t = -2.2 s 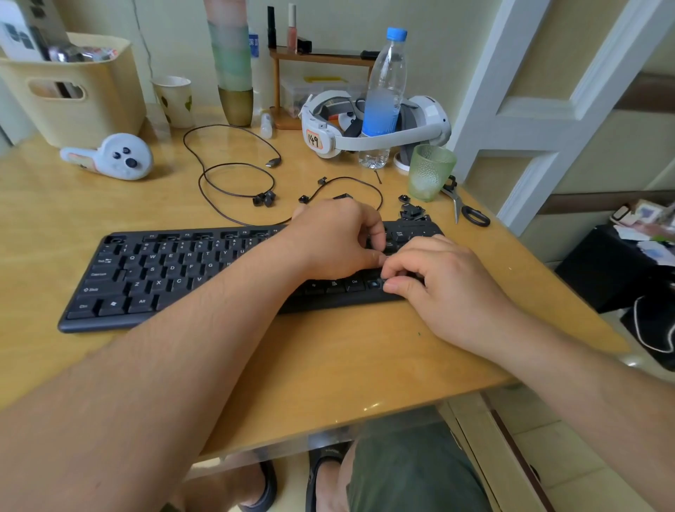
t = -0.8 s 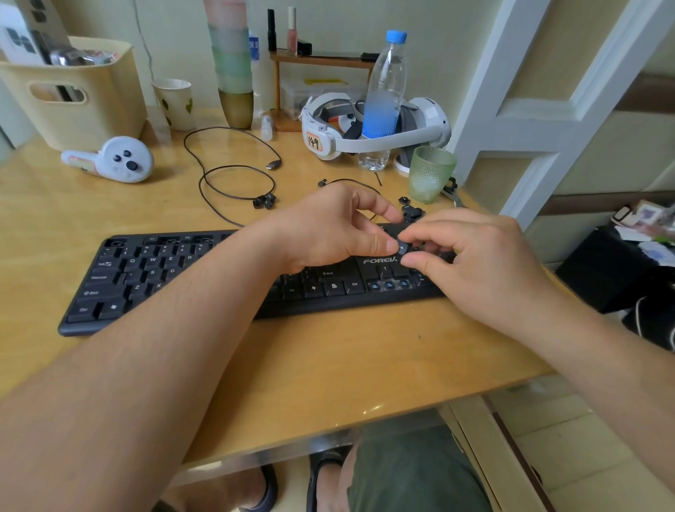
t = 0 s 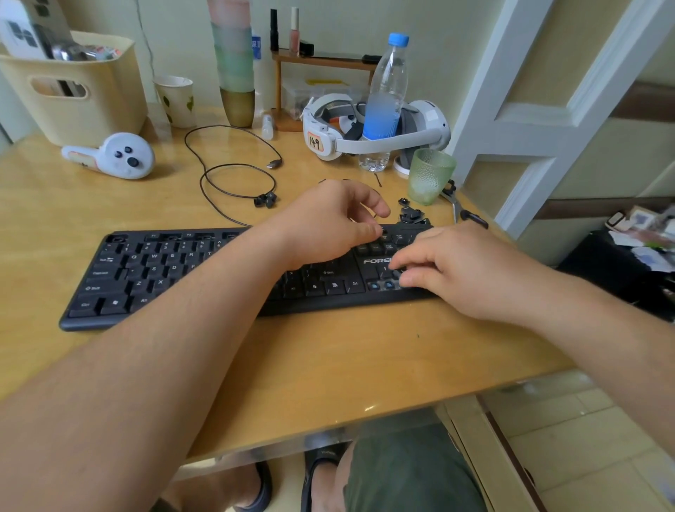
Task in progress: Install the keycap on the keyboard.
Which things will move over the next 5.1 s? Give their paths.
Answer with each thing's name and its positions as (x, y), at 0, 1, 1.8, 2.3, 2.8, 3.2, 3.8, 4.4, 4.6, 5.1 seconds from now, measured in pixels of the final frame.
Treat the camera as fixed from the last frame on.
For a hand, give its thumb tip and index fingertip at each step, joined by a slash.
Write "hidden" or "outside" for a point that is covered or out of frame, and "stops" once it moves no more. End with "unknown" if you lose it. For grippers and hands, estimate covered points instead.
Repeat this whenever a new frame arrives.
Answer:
black arrow keycap: (402, 270) (390, 280) (389, 281) hidden hidden hidden hidden (382, 286) (386, 285) (398, 278)
left hand: (377, 227)/(386, 214) (378, 233)/(386, 222) (385, 274)/(388, 270) (361, 236)/(386, 237) (347, 238)/(378, 235) (356, 236)/(385, 235) (363, 244)/(385, 255) (362, 241)/(389, 247) (363, 242)/(388, 247) (365, 246)/(390, 248)
right hand: (398, 270)/(383, 259) (394, 282)/(386, 281) (410, 291)/(394, 292) (377, 278)/(397, 281) (388, 281)/(400, 282) (378, 282)/(396, 274) (392, 283)/(393, 266) (383, 298)/(372, 282) (395, 294)/(378, 281) (377, 288)/(374, 278)

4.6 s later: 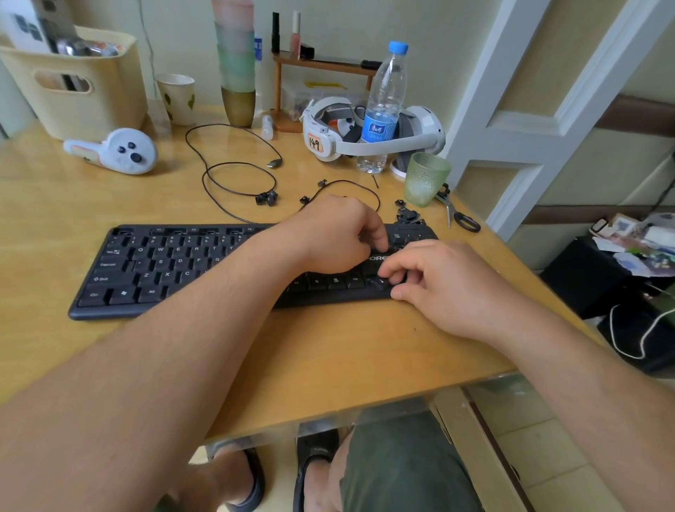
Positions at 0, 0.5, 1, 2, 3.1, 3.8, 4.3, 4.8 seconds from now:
black arrow keycap: (385, 281) (397, 274) (410, 268) (399, 276) (403, 278) (411, 276) (405, 280) (395, 283)
right hand: (394, 289)/(377, 277) (377, 283)/(374, 274) (411, 278)/(404, 268) (400, 281)/(396, 280) (409, 279)/(404, 285) (406, 264)/(414, 256) (398, 274)/(414, 270) (386, 284)/(405, 271)

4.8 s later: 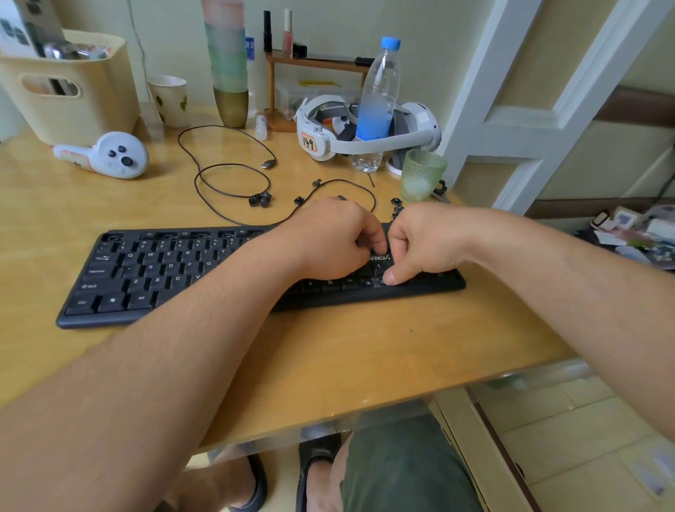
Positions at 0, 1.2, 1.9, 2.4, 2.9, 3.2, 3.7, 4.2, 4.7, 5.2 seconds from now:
black arrow keycap: (390, 283) (399, 230) (383, 234) (380, 261) (366, 279) stops
left hand: (363, 246)/(385, 249) (380, 236)/(387, 236) (384, 252)/(377, 231) (343, 228)/(360, 204) (352, 218)/(365, 197) (351, 218)/(365, 198) (350, 224)/(368, 205) (350, 218)/(365, 197) (351, 220)/(366, 201) (352, 230)/(368, 214)
right hand: (381, 284)/(400, 271) (411, 230)/(397, 227) (387, 244)/(386, 230) (380, 266)/(369, 256) (368, 280)/(362, 274) (367, 272)/(364, 275) (364, 279)/(369, 267) (363, 277)/(375, 266) (365, 279)/(378, 268) (374, 283)/(384, 270)

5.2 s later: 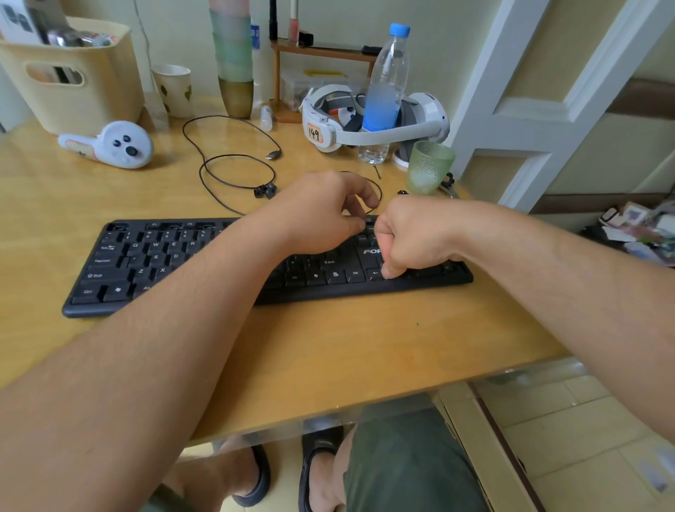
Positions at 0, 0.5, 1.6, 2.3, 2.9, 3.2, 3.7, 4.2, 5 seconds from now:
black arrow keycap: hidden hidden hidden hidden hidden hidden (345, 187) (331, 198) (324, 182)
left hand: (358, 222)/(375, 206) (387, 270)/(373, 261) (364, 231)/(371, 228) (365, 229)/(372, 224) (363, 234)/(371, 227) (364, 230)/(371, 224) (393, 268)/(362, 255) (282, 179)/(301, 185) (307, 192)/(313, 180)
right hand: (380, 276)/(391, 263) (401, 265)/(419, 265) (391, 287)/(373, 266) (366, 286)/(370, 265) (387, 296)/(379, 276) (393, 292)/(377, 268) (356, 179)/(346, 179) (333, 191)/(331, 196) (328, 177)/(319, 178)

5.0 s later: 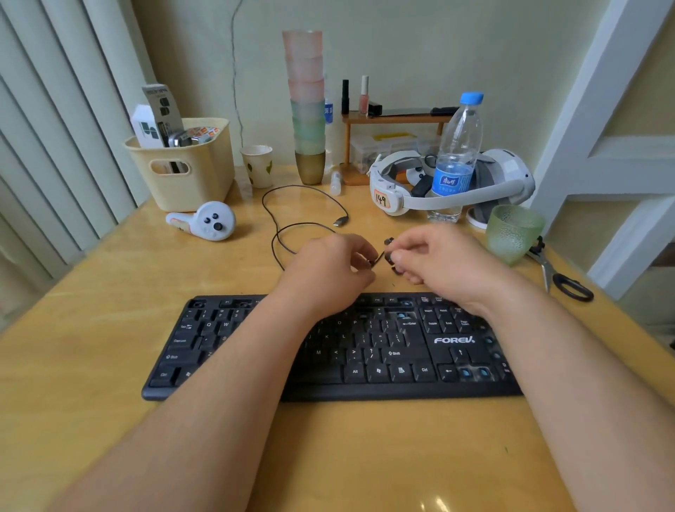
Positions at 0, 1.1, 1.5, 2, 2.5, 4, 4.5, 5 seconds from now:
black arrow keycap: (389, 258) (396, 234) (400, 235) (398, 231) (398, 231) (398, 232) (404, 233) (466, 280)
left hand: (372, 269)/(378, 256) (395, 242)/(394, 229) (392, 246)/(390, 226) (385, 227)/(392, 231) (385, 231)/(396, 230) (387, 231)/(395, 233) (387, 240)/(397, 234) (449, 284)/(457, 274)
right hand: (394, 253)/(385, 254) (402, 242)/(397, 222) (403, 245)/(401, 223) (402, 241)/(398, 219) (401, 242)/(399, 220) (405, 244)/(400, 218) (402, 245)/(400, 224) (471, 297)/(461, 281)

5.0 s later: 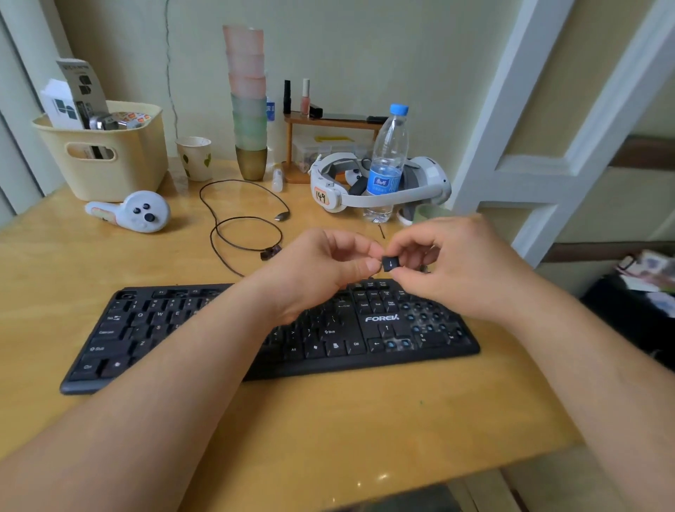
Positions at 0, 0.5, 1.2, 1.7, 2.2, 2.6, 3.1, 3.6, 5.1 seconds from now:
black arrow keycap: (390, 263) (410, 300) (413, 306) (409, 310) (400, 320) (399, 339) (399, 297) (393, 339) (392, 345)
left hand: (377, 267)/(383, 258) (401, 300)/(407, 295) (401, 298)/(407, 306) (406, 302)/(401, 309) (394, 309)/(389, 322) (381, 291)/(391, 294) (401, 300)/(392, 315) (390, 275)/(377, 300) (379, 305)/(381, 307)
right hand: (394, 277)/(385, 263) (418, 305)/(397, 290) (404, 331)/(408, 305) (397, 331)/(401, 309) (398, 333)/(392, 318) (402, 343)/(392, 328) (408, 301)/(388, 286) (393, 343)/(385, 332) (395, 340)/(395, 350)

